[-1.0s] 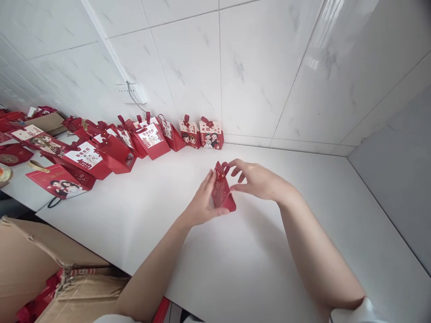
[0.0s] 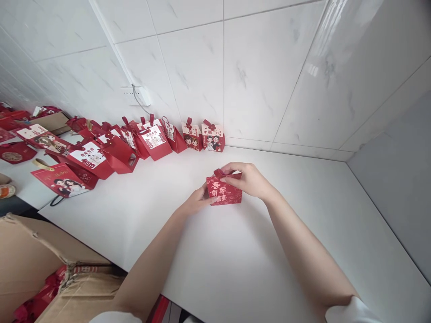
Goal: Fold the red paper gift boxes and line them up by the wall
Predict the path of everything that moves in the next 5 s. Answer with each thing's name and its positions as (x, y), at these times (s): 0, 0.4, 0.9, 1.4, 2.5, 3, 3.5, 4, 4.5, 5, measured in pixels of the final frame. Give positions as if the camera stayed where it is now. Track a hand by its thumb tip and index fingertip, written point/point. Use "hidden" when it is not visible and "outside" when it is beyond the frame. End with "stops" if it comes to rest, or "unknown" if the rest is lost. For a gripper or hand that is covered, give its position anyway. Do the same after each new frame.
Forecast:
red floral paper gift box with gold characters: (224, 190) (224, 190) (226, 190) (226, 189) (225, 189) (226, 188) (225, 189) (228, 205) (228, 193) (228, 195)
left hand: (220, 197)/(218, 181) (220, 197)/(218, 182) (218, 186)/(212, 166) (222, 171)/(222, 174) (222, 171)/(222, 176) (223, 173)/(222, 175) (224, 176)/(220, 179) (225, 184)/(220, 187) (222, 178)/(224, 178) (221, 179)/(224, 182)
right hand: (225, 178)/(221, 175) (228, 174)/(226, 179) (231, 177)/(227, 179) (230, 177)/(229, 180) (229, 177)/(230, 178) (233, 178)/(230, 176) (232, 175)/(231, 177) (232, 182)/(229, 185) (237, 176)/(232, 180) (238, 181)/(234, 183)

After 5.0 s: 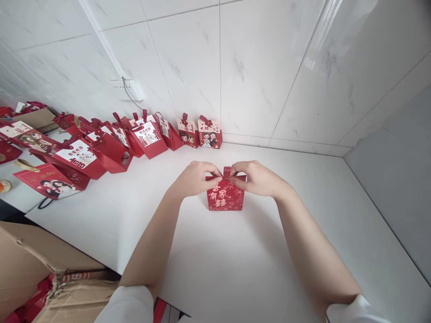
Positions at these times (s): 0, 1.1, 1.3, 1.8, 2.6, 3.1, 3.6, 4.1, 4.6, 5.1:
red floral paper gift box with gold characters: (226, 195) (233, 196) (229, 191) (224, 170) (224, 167) (222, 165) (228, 168) (222, 176) (216, 170) (215, 171)
left hand: (219, 178)/(221, 181) (221, 169)/(220, 177) (219, 163)/(222, 168) (215, 174)/(209, 167) (211, 169)/(214, 170) (210, 169)/(214, 172) unknown
right hand: (236, 180)/(232, 182) (228, 168)/(229, 174) (230, 163)/(231, 169) (238, 163)/(240, 164) (240, 164)/(237, 172) (234, 171)/(236, 171) (244, 166)/(243, 175) (236, 173)/(235, 179) (232, 176)/(227, 176) (230, 178)/(228, 177)

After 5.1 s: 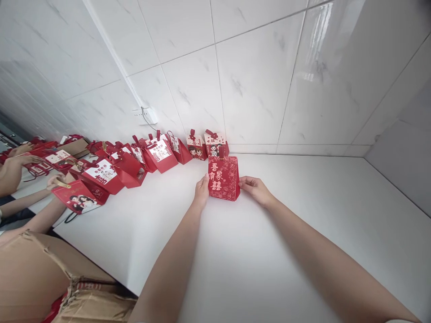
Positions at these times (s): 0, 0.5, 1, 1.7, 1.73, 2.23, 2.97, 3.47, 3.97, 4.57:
red floral paper gift box with gold characters: (224, 178) (227, 178) (225, 174) (232, 171) (232, 171) (231, 170) (228, 168) (229, 175) stops
left hand: (208, 174)/(216, 175) (217, 180)/(221, 180) (220, 185)/(219, 181) (221, 180)/(227, 182) (222, 180)/(227, 182) (225, 189)/(227, 184) (219, 180)/(218, 186) (217, 175)/(220, 183) (222, 182)/(222, 183) (218, 178)/(225, 179)
right hand: (239, 183)/(236, 183) (241, 181)/(241, 180) (239, 183)/(240, 181) (246, 173)/(247, 182) (246, 173)/(247, 183) (244, 174)/(250, 182) (243, 177)/(240, 184) (244, 176)/(245, 185) stops

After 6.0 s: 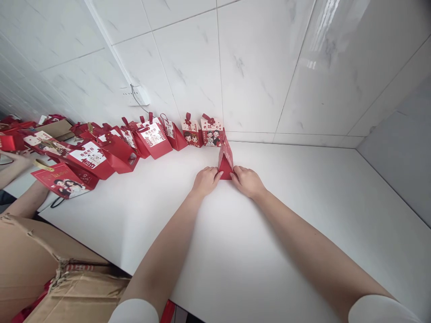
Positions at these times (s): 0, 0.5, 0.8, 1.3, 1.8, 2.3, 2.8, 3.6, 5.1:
left hand: (221, 173)/(218, 176) (223, 174)/(219, 180) (223, 175)/(220, 181) (223, 179)/(220, 183) (222, 179)/(220, 184) (222, 179)/(219, 183) (219, 178)/(217, 181) (224, 176)/(218, 181) (212, 173)/(214, 165)

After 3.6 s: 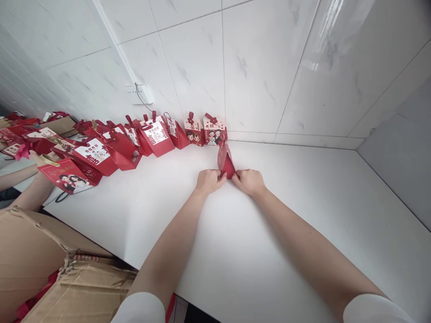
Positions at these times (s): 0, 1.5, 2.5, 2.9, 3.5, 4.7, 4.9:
left hand: (225, 174)/(220, 178) (214, 171)/(215, 163) (226, 174)/(221, 174) (221, 177)/(221, 177) (223, 176)/(221, 177) (211, 159)/(220, 159) (212, 158)/(221, 160)
right hand: (234, 174)/(238, 180) (234, 172)/(237, 180) (237, 172)/(240, 178) (238, 176)/(239, 177) (237, 175)/(237, 177) (243, 160)/(239, 166) (242, 161)/(238, 162)

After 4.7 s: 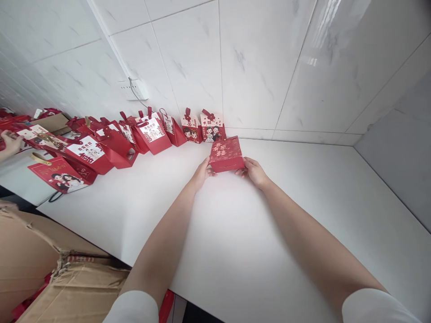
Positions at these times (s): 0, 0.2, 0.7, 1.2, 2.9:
left hand: (209, 156)/(218, 156) (210, 156)/(219, 157) (221, 166)/(222, 155) (216, 160)/(218, 157) (215, 159)/(217, 163)
right hand: (241, 157)/(237, 163) (240, 158)/(236, 159) (243, 155)/(242, 147) (243, 155)/(237, 153) (241, 158)/(244, 163)

